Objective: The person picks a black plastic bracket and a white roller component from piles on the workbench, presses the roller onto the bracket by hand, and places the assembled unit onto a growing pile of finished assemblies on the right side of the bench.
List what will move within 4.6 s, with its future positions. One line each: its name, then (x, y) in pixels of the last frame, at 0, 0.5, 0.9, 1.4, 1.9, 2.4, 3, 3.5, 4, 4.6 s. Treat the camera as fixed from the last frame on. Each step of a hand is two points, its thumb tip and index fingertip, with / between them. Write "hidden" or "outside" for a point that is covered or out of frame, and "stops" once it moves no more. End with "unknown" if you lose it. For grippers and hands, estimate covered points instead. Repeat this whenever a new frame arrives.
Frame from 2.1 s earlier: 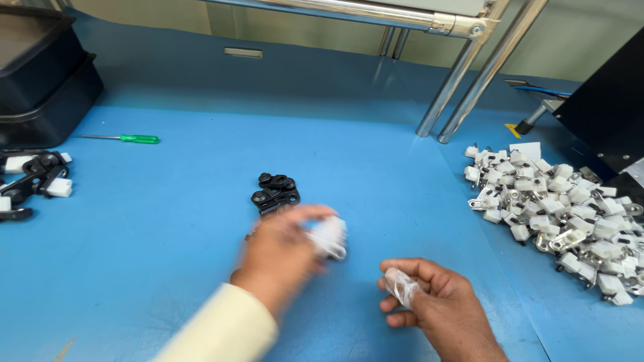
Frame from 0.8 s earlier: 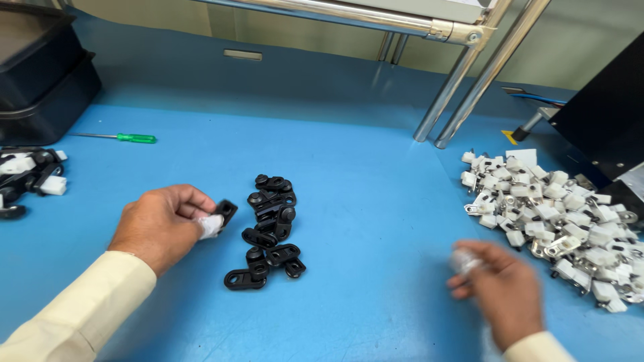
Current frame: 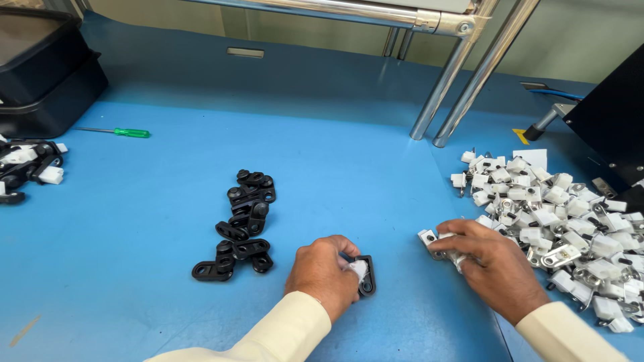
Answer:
black plastic bracket: (366, 276) (366, 279) (368, 279) (370, 284) (391, 293) (391, 301) (389, 307) (387, 308) (378, 285) (378, 295)
white roller with metal plate: (450, 244) (454, 249) (443, 251) (428, 272) (413, 274) (397, 284) (390, 288) stops
left hand: (345, 275)/(355, 262) (355, 273)/(355, 264) (355, 278)/(354, 262) (363, 278)/(355, 267) (377, 280)/(375, 283) (372, 287)/(372, 286) (371, 283)/(378, 285) (368, 283)/(374, 283) (379, 297)/(373, 272) (371, 304)/(364, 291)
right hand: (464, 260)/(431, 244) (461, 255)/(463, 234) (453, 260)/(454, 239) (424, 281)/(432, 252) (417, 288)/(417, 264) (399, 294)/(406, 277) (391, 293)/(393, 280) (390, 294)/(393, 276) (404, 288)/(393, 275) (396, 276)/(389, 276)

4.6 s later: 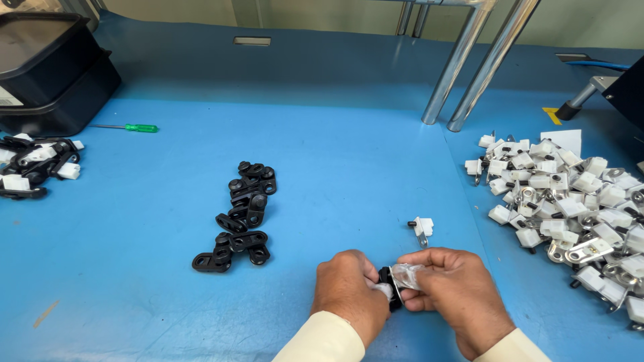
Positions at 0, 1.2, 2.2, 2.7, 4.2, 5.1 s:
black plastic bracket: (388, 287) (385, 304) (396, 306) hidden (387, 297) (387, 297)
left hand: (379, 295)/(373, 282) (365, 293)/(364, 285) (379, 295)/(371, 297) (377, 293)/(371, 296) (366, 297)/(365, 289) (367, 296)/(370, 289)
right hand: (408, 267)/(402, 267) (399, 297)/(403, 272) (407, 292)/(410, 261) (408, 306)/(400, 273) (405, 287)/(391, 262) (402, 282)/(394, 262)

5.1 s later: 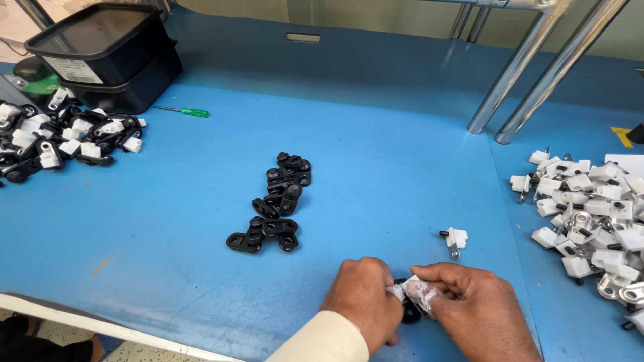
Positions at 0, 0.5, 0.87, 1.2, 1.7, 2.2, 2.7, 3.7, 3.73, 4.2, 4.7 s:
black plastic bracket: (408, 305) (404, 305) (405, 303) (395, 274) (402, 260) (409, 282) (406, 273) (409, 262) (409, 262) (413, 263) (414, 265)
white roller with metal plate: (412, 288) (410, 289) (411, 283) (406, 274) (407, 258) (416, 279) (410, 274) (411, 261) stops
left hand: (386, 300)/(391, 293) (389, 303)/(388, 290) (389, 304)/(390, 289) (399, 298)/(386, 255) (403, 283)/(406, 245) (417, 302)/(419, 264) (405, 289)/(411, 259) (404, 281)/(407, 251) (403, 281)/(407, 250) (412, 275)/(407, 246) (422, 275)/(405, 251)
right hand: (425, 293)/(419, 271) (415, 286)/(414, 272) (425, 280)/(415, 273) (421, 276)/(412, 264) (427, 265)/(419, 275) (427, 281)/(426, 296) (439, 299)/(428, 274) (434, 281)/(418, 282) (432, 282)/(418, 282) (445, 279)/(426, 278) (450, 280)/(435, 280)

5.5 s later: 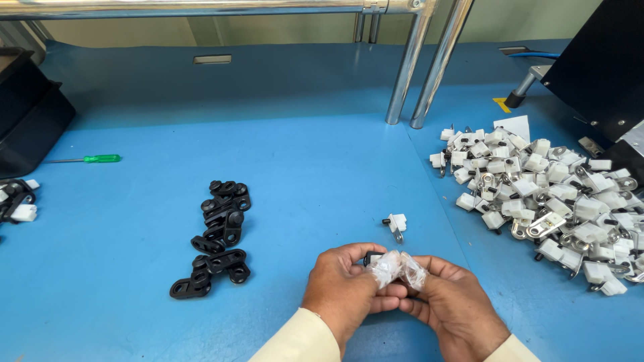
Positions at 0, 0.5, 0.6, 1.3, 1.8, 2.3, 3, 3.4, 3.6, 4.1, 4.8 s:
black plastic bracket: (376, 261) (382, 260) (378, 257) (384, 255) (395, 257) (390, 254) (402, 259) (393, 260) (386, 261) (379, 253) (353, 254)
white roller with metal plate: (376, 261) (379, 258) (376, 257) (386, 263) (385, 260) (385, 257) (394, 256) (399, 256) (393, 258) (376, 256) (352, 258)
left hand: (380, 270)/(387, 252) (389, 254)/(385, 252) (385, 256)/(384, 250) (385, 270)/(388, 254) (381, 274)/(398, 266) (382, 249)/(394, 264) (394, 279)/(396, 264) (395, 281)/(388, 253) (386, 278)/(383, 256) (360, 265)/(365, 255) (337, 271)/(337, 245)
right hand: (408, 263)/(398, 265) (426, 245)/(405, 261) (417, 251)/(402, 262) (410, 266)/(401, 258) (413, 260)/(406, 258) (419, 261)/(413, 255) (417, 261)/(404, 255) (425, 258)/(408, 256) (417, 253)/(403, 254) (398, 242)/(387, 246) (381, 242)/(373, 248)

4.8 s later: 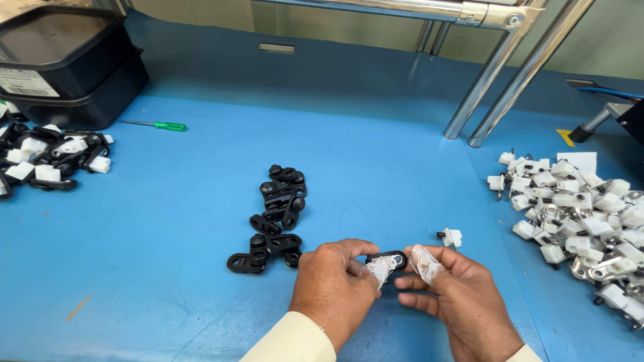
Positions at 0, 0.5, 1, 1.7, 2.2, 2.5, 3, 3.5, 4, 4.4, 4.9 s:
white roller with metal plate: (452, 238) (452, 238) (452, 238) (442, 254) (438, 264) (446, 266) (436, 275) (418, 277) (412, 273) (405, 277) (402, 268)
black plastic bracket: (281, 173) (281, 173) (281, 173) (279, 172) (339, 181) (393, 239) (376, 273) (395, 281) (395, 282) (393, 278) (390, 273)
right hand: (416, 254)/(405, 258) (398, 280)/(393, 277) (459, 252)/(477, 223) (447, 275)/(442, 238) (442, 285)/(441, 250) (439, 276)/(444, 257) (421, 280)/(431, 257) (412, 287)/(417, 260) (405, 280)/(407, 252) (408, 294)/(394, 257) (398, 277)/(395, 248)

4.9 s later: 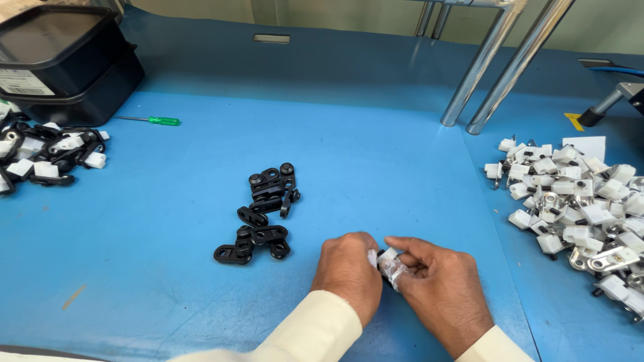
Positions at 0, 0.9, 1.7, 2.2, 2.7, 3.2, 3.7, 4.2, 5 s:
white roller with metal plate: (387, 258) (387, 254) (378, 261) (382, 260) (383, 260) (370, 251) (383, 249) (381, 260) (385, 262)
black plastic bracket: (381, 263) (383, 270) (369, 258) (370, 262) (370, 262) (361, 256) (376, 255) (385, 261) (389, 270)
left hand: (368, 262)/(375, 251) (370, 272)/(365, 269) (367, 266)/(357, 265) (377, 280)/(367, 266) (374, 284)/(368, 277) (367, 278)/(362, 242) (376, 273)/(376, 238) (378, 262)/(381, 249) (382, 258)/(392, 255)
right hand: (394, 267)/(393, 239) (394, 259)/(384, 239) (381, 266)/(377, 244) (392, 254)/(379, 252) (391, 252)/(383, 252) (397, 252)/(389, 245) (400, 267)/(393, 273) (403, 279)/(396, 277) (406, 282)/(395, 283)

